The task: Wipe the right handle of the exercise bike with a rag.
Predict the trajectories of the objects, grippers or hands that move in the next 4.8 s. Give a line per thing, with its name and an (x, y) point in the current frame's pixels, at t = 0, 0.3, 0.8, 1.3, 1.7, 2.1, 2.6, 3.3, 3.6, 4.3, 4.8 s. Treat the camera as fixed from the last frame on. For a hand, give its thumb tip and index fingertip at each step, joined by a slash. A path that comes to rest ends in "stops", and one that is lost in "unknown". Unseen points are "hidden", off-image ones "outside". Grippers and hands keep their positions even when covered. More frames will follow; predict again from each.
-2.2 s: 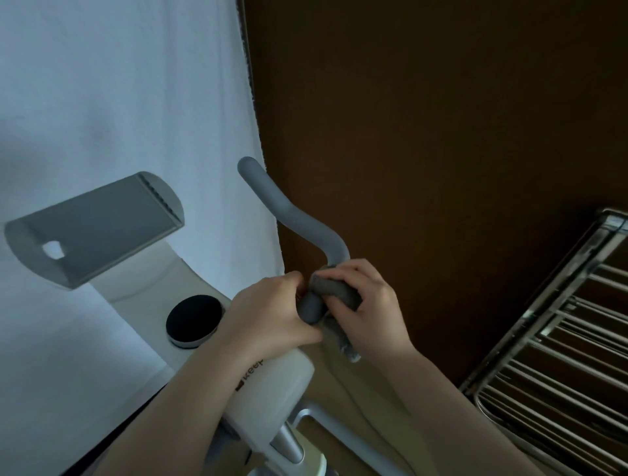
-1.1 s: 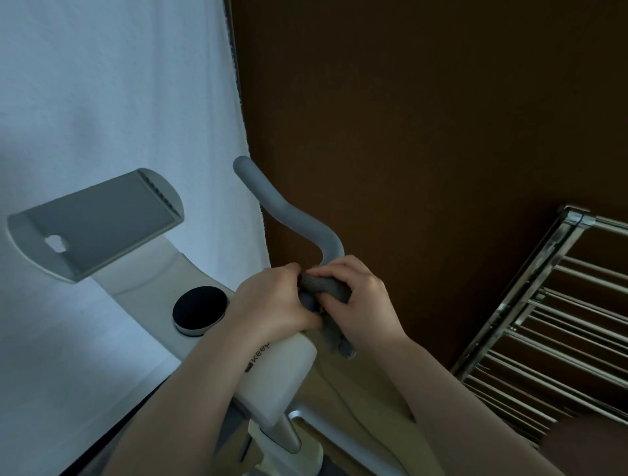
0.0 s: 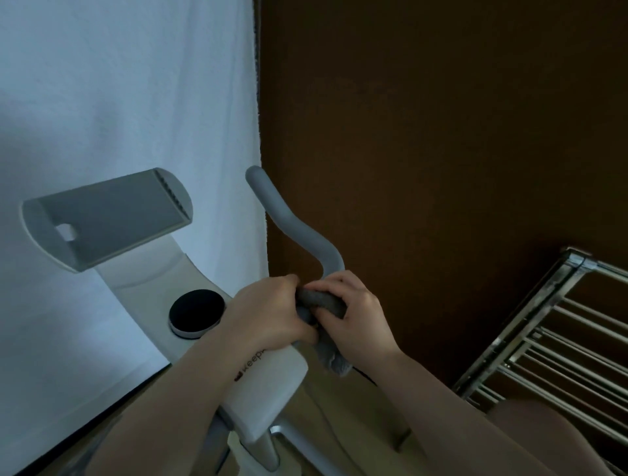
gray rag: (325, 305) (332, 308) (327, 304) (330, 296) (323, 299) (331, 295) (326, 302) (334, 298) (335, 312) (341, 294) (342, 297)
left hand: (316, 326)/(300, 302) (320, 331)/(305, 306) (316, 329)/(306, 306) (317, 332)/(306, 303) (325, 325)/(316, 300) (323, 326)/(307, 303) (322, 325)/(308, 303) (322, 329)/(309, 303) (321, 330)/(312, 302) (314, 277)/(313, 291) (316, 272)/(315, 289)
right hand: (319, 304)/(304, 288) (317, 310)/(308, 284) (317, 305)/(314, 282) (330, 296)/(327, 271) (312, 300)/(311, 278) (322, 287)/(323, 273) (318, 304)/(317, 283) (323, 298)/(323, 277) (320, 311)/(333, 293) (327, 283)/(340, 273) (330, 287)/(335, 268)

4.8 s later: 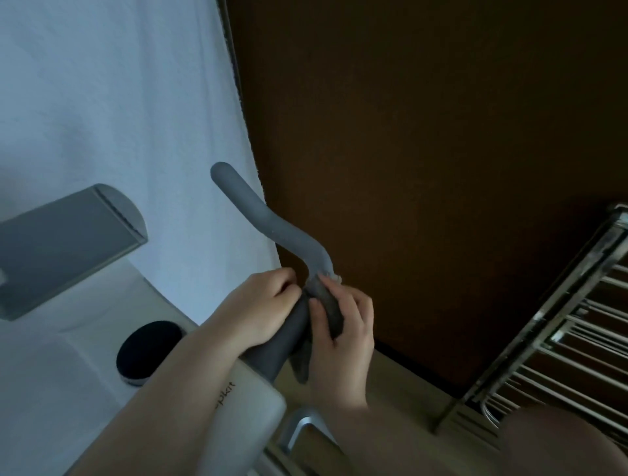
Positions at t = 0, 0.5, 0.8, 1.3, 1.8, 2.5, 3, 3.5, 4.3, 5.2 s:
gray rag: (326, 309) (340, 277) (341, 277) (337, 276) (338, 285) (320, 279) (323, 276) (306, 330) (298, 346) (319, 281)
left hand: (297, 280)/(296, 300) (298, 280)/(293, 300) (299, 279)/(294, 300) (301, 278)/(292, 296) (301, 279)/(293, 299) (306, 291)/(303, 296) (327, 313)/(304, 300) (279, 286)/(288, 303) (270, 298)/(292, 301) (290, 289)/(303, 297)
right hand: (312, 297)/(313, 277) (331, 263)/(339, 260) (332, 266)/(340, 264) (334, 264)/(336, 259) (333, 270)/(338, 262) (309, 277)/(305, 254) (297, 265)/(292, 260) (298, 326)/(291, 303) (284, 343)/(277, 318) (316, 276)/(312, 258)

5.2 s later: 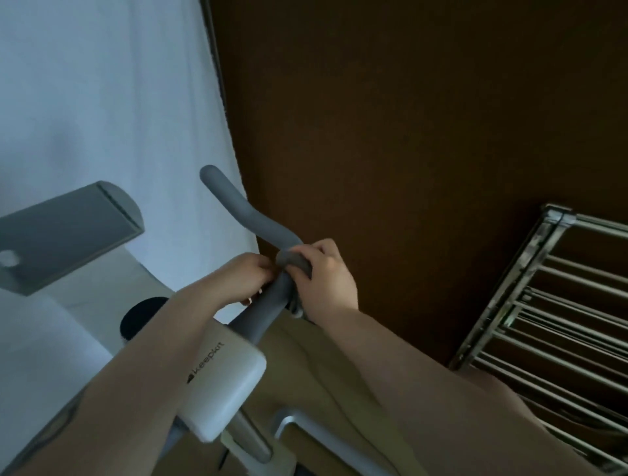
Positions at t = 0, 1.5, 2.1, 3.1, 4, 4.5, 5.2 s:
gray rag: (294, 265) (305, 267) (286, 309) (305, 252) (291, 259) (281, 311) (295, 268)
left hand: (270, 273)/(281, 280) (300, 296)/(296, 277) (272, 267)/(276, 281) (296, 265)/(292, 259) (293, 269)/(268, 287) (264, 269)/(268, 281) (270, 250)/(274, 273)
right hand: (292, 260)/(289, 246) (301, 265)/(289, 248) (276, 313)/(276, 293) (298, 245)/(297, 230) (278, 253)/(270, 251) (274, 311)/(268, 290) (287, 262)/(277, 253)

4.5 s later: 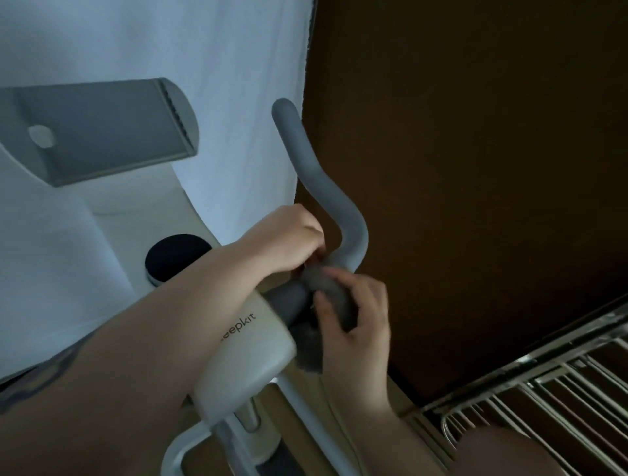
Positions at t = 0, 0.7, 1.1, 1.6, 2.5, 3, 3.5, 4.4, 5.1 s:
gray rag: (329, 299) (354, 252) (318, 199) (343, 195) (372, 243) (372, 243) (342, 206) (300, 183) (339, 184)
left hand: (316, 241)/(315, 255) (330, 222)/(326, 249) (333, 239)/(318, 258) (336, 238)/(319, 256) (334, 240)/(320, 260) (334, 240)/(325, 259) stops
right hand: (319, 295)/(322, 271) (346, 242)/(338, 228) (323, 199)/(312, 191) (339, 192)/(337, 180) (369, 238)/(376, 222) (376, 236)/(381, 238) (340, 210)/(338, 198) (301, 189)/(297, 178) (333, 172)/(333, 174)

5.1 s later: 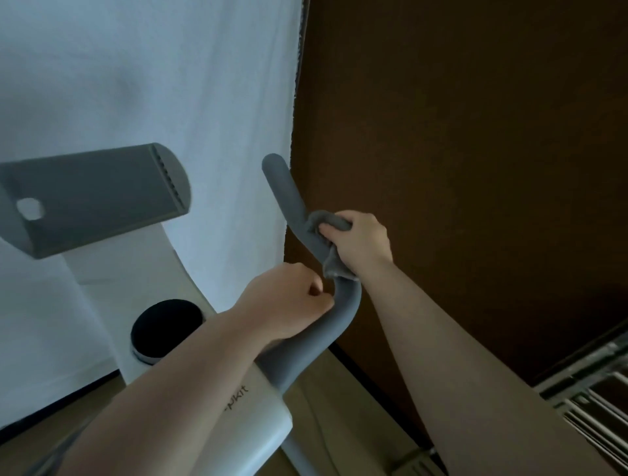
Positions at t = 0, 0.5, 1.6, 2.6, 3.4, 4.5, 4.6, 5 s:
gray rag: (331, 234) (340, 265) (308, 220) (277, 182) (288, 184) (277, 176) (282, 184) (268, 181)
left hand: (328, 287)/(307, 310) (333, 288)/(318, 306) (352, 307)/(325, 308) (352, 307)/(335, 296) stops
right hand: (324, 222)/(325, 224) (330, 261)/(332, 250) (299, 221)/(298, 201) (271, 174)/(276, 161) (281, 176)/(278, 154) (274, 161)/(269, 143) (280, 182)/(278, 156) (263, 185)/(257, 166)

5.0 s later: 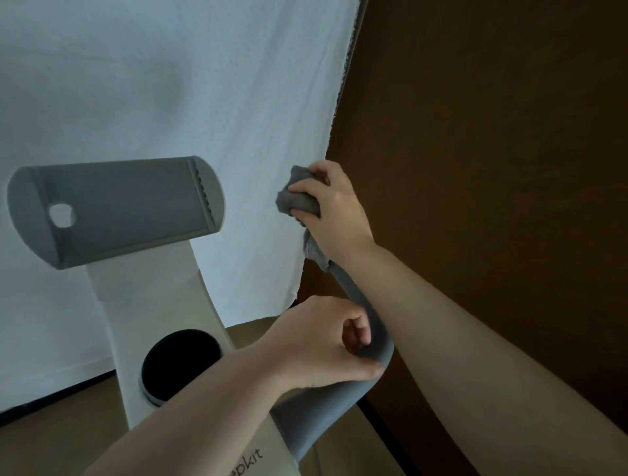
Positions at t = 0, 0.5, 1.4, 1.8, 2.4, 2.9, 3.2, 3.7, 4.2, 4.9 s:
gray rag: (303, 204) (314, 216) (319, 232) (312, 228) (310, 228) (300, 214) (304, 196) (306, 194) (298, 209) (297, 207)
right hand: (297, 207)/(293, 188) (310, 217)/(311, 196) (316, 223)/(318, 205) (309, 223)/(307, 205) (307, 228)/(304, 208) (300, 203)/(292, 188) (298, 178)/(297, 169) (301, 172)/(302, 167) (295, 200)/(290, 188) (289, 203)/(290, 195)

